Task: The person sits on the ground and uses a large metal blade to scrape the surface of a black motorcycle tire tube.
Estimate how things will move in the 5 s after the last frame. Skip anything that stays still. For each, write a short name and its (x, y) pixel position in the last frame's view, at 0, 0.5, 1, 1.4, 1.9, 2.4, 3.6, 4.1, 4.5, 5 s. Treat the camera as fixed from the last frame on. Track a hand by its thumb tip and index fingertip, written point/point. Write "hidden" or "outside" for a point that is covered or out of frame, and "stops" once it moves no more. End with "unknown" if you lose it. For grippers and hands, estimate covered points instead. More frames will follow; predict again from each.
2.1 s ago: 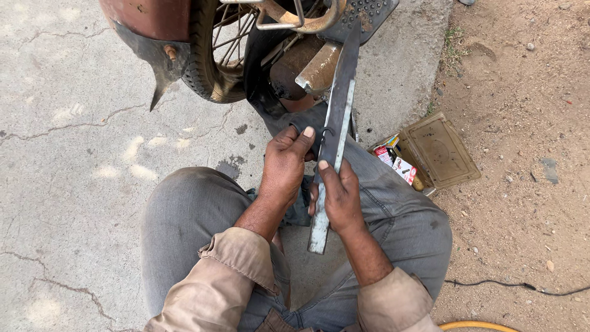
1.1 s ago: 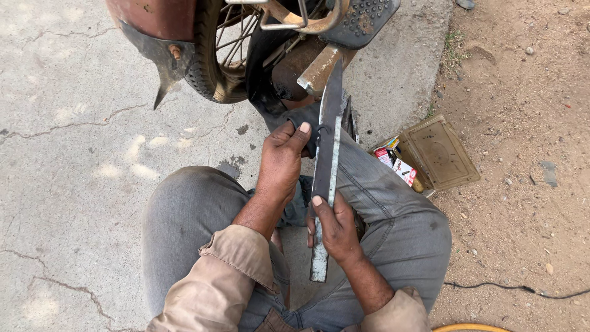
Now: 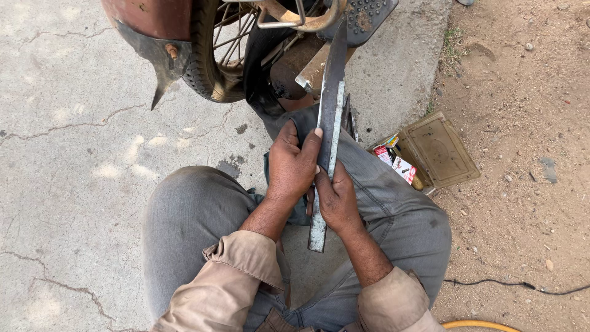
long metal blade with dark strip: (328, 138) (337, 136) (331, 127) (329, 121) (332, 105) (346, 95) (337, 94) (340, 115) (343, 127) (339, 95)
black rubber tire tube: (277, 114) (279, 113) (279, 113) (273, 113) (277, 103) (266, 90) (306, 102) stops
left hand: (318, 132)/(310, 139) (307, 126)/(314, 122) (309, 127)/(307, 136) (301, 128)/(308, 135) (305, 113)/(311, 130) (323, 74)/(333, 93) (295, 43)/(301, 69) (295, 34)/(301, 63) (295, 32)/(304, 63) (296, 33)/(312, 62)
right hand: (317, 167)/(311, 164) (329, 165)/(323, 163) (323, 157)/(320, 159) (327, 151)/(319, 151) (327, 139)/(317, 140) (337, 122)/(331, 125) (330, 113)/(326, 118) (335, 140)/(334, 147) (340, 157)/(338, 162) (332, 115)/(334, 127)

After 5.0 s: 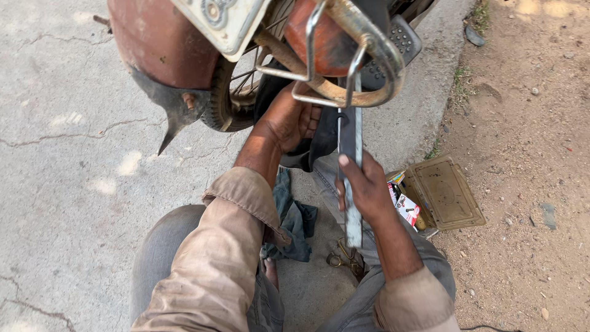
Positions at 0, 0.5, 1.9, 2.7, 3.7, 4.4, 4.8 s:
long metal blade with dark strip: (350, 136) (350, 134) (354, 143) (351, 145) (346, 176) (352, 183) (380, 166)
left hand: (314, 72)/(327, 101) (314, 69)/(324, 101) (324, 72)/(338, 96) (330, 79)/(324, 102) (352, 117)/(348, 99) (344, 120)/(341, 109) (333, 122)/(341, 108)
right hand: (342, 157)/(342, 167) (341, 158)/(337, 160) (347, 170)/(348, 176) (347, 177)/(346, 180) (344, 209)/(355, 210) (351, 211)/(346, 214) (373, 198)/(366, 201)

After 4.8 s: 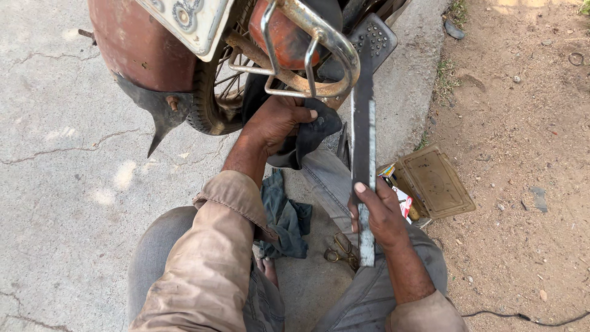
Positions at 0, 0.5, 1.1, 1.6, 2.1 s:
long metal blade with dark strip: (364, 155) (335, 123) (331, 127) (334, 163) (337, 176)
left hand: (314, 116)/(321, 103) (315, 120)/(306, 118) (314, 119)/(307, 115) (311, 115)/(312, 109) (308, 111)/(310, 107)
right hand: (360, 185)/(354, 190) (331, 144)/(327, 149) (327, 148)/(326, 154) (332, 192)/(330, 194) (340, 206)/(334, 210)

